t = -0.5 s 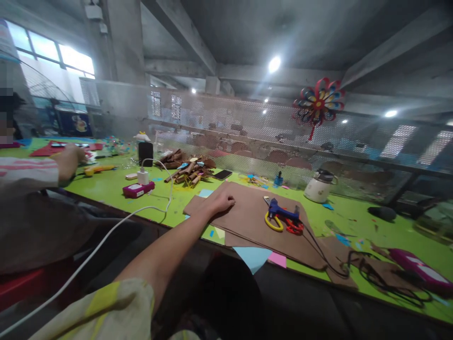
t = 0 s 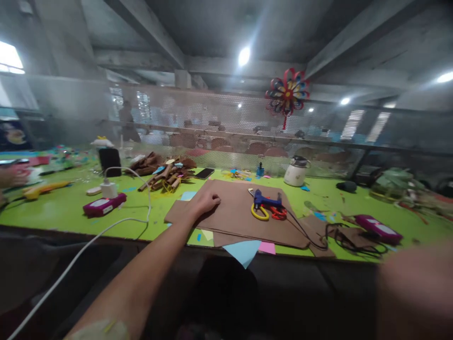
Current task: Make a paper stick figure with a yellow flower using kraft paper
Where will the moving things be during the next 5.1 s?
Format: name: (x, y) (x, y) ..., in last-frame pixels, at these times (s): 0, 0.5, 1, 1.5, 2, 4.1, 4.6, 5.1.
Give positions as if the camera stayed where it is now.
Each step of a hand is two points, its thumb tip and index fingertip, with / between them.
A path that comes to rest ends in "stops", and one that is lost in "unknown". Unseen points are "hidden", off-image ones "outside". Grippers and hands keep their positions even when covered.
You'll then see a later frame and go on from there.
stack of kraft paper sheets: (241, 213) (241, 213) (241, 213) (229, 206) (229, 205) stops
left hand: (220, 200)/(220, 202) (221, 199)/(222, 202) (223, 203)/(224, 205) (203, 192)/(203, 195) unknown

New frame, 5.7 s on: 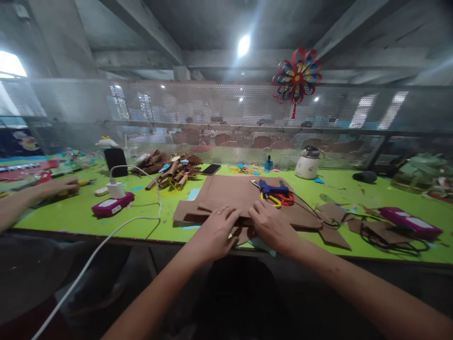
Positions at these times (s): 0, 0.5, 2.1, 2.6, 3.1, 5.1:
long kraft paper strip: (185, 212) (185, 212) (185, 172) (183, 164) (180, 152) (244, 221)
stack of kraft paper sheets: (244, 198) (243, 192) (251, 186) (244, 189) (219, 212) (219, 212)
left hand: (236, 234)/(244, 212) (226, 194)/(225, 198) (215, 187)/(212, 194) unknown
right hand: (255, 220)/(253, 220) (251, 205)/(251, 209) (238, 201)/(232, 202) (242, 215)/(243, 212) (247, 240)/(245, 227) (268, 239)/(263, 235)

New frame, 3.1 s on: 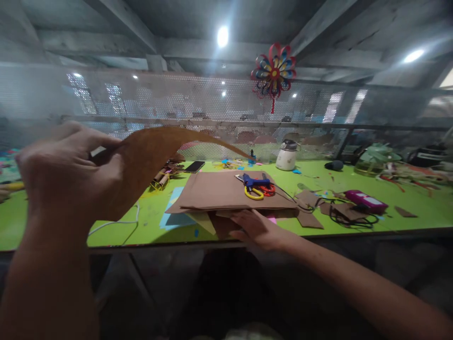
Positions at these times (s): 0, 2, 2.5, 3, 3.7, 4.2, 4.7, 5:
long kraft paper strip: (152, 151) (227, 214) (223, 211) (230, 214) (231, 220) (231, 219) (236, 220) (238, 221)
left hand: (145, 154)/(128, 143) (209, 182)/(208, 173) (213, 180)/(200, 160) (211, 173)/(214, 172) (222, 184)/(227, 182) (221, 186)/(225, 182) (219, 186)/(222, 183) (217, 184)/(220, 185)
right hand: (232, 235)/(230, 222) (252, 231)/(247, 228) (235, 186)/(236, 187) (230, 183)/(233, 187) (233, 183)/(234, 181) stops

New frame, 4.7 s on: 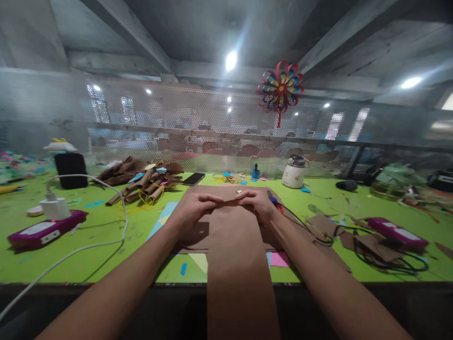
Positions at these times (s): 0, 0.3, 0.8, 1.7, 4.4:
long kraft paper strip: (238, 262) (241, 263) (240, 269) (239, 265) (261, 264)
left hand: (219, 205)/(222, 201) (216, 203)/(220, 204) (228, 208)/(223, 219) (228, 211)/(222, 220) (226, 216)/(220, 225)
right hand: (238, 203)/(237, 199) (236, 204)/(236, 201) (231, 211)/(230, 207) (231, 209)/(235, 216) (236, 204)/(241, 208)

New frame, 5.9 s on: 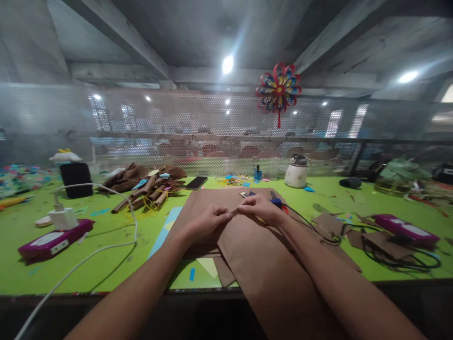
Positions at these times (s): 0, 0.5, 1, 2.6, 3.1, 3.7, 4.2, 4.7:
long kraft paper strip: (268, 266) (267, 267) (262, 266) (226, 256) (221, 281) (235, 293) stops
right hand: (238, 209)/(240, 213) (238, 207)/(242, 211) (244, 200)/(256, 209) (254, 189)/(253, 190) (230, 212)/(235, 212) (236, 218)/(240, 222) (233, 220)/(232, 221) (239, 221)/(239, 225)

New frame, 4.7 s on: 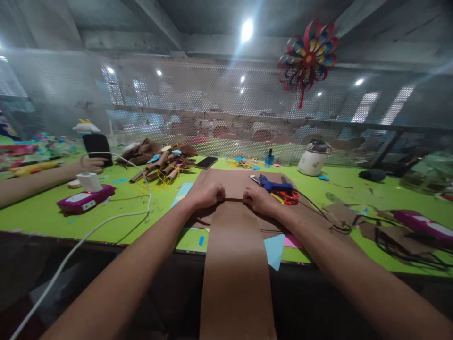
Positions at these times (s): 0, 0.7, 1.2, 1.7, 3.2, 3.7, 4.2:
long kraft paper strip: (236, 261) (232, 262) (232, 261) (232, 249) (256, 241) (259, 242) (258, 244)
right hand: (245, 200)/(245, 204) (242, 204)/(241, 205) (243, 204)/(242, 204) (245, 195)/(244, 200) (250, 187)/(250, 189) stops

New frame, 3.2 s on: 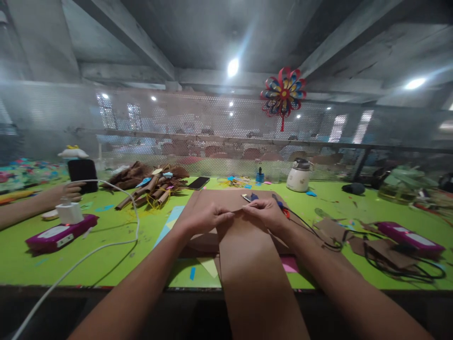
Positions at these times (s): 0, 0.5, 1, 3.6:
long kraft paper strip: (253, 269) (256, 270) (255, 272) (268, 275)
left hand: (236, 217)/(234, 227) (239, 218)/(235, 229) (240, 219)/(236, 229) (239, 222)/(243, 224)

